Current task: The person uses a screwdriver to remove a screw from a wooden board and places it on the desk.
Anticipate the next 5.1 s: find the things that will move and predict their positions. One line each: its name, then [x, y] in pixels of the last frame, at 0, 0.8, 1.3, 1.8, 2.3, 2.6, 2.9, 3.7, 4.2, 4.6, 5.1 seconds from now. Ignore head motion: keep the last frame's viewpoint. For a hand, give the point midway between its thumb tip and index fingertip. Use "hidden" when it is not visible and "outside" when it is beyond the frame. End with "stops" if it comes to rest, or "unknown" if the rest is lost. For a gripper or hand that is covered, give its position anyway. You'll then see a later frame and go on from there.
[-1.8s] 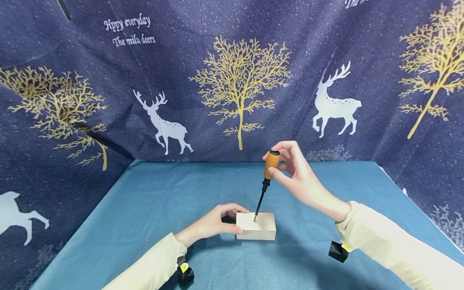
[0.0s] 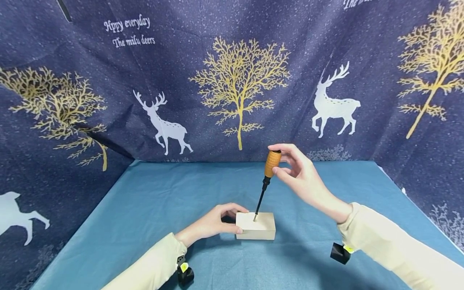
orange-handled screwdriver: [266, 181] [267, 180] [269, 181] [270, 180] [275, 177] [282, 176] [290, 180] [305, 190] [307, 196] [310, 201] [311, 212]
right hand: [271, 158] [272, 158] [275, 157] [277, 156] [283, 154] [291, 157] [300, 166] [322, 189] [324, 197] [323, 202] [320, 216]

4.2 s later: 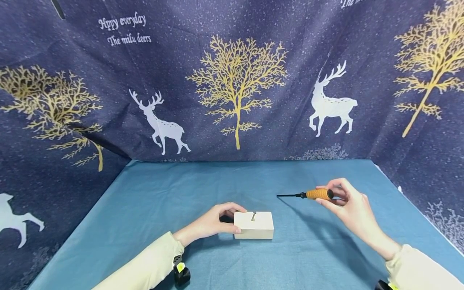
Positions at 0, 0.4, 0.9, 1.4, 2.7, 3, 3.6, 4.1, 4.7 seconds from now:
orange-handled screwdriver: [305, 195] [307, 200] [309, 211] [309, 216] [303, 222] stops
left hand: [243, 221] [243, 221] [243, 221] [244, 221] [254, 218] stops
right hand: [321, 196] [321, 201] [318, 215] [316, 226] [311, 235] [311, 235] [311, 235] [310, 228] [309, 225]

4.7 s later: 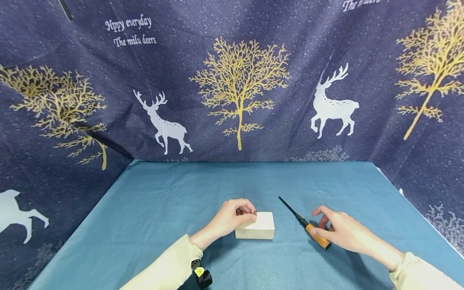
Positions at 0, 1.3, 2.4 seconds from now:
small metal screw: [254, 213] [235, 203] [206, 215]
left hand: [256, 217] [235, 206] [206, 216]
right hand: [310, 225] [309, 219] [309, 207]

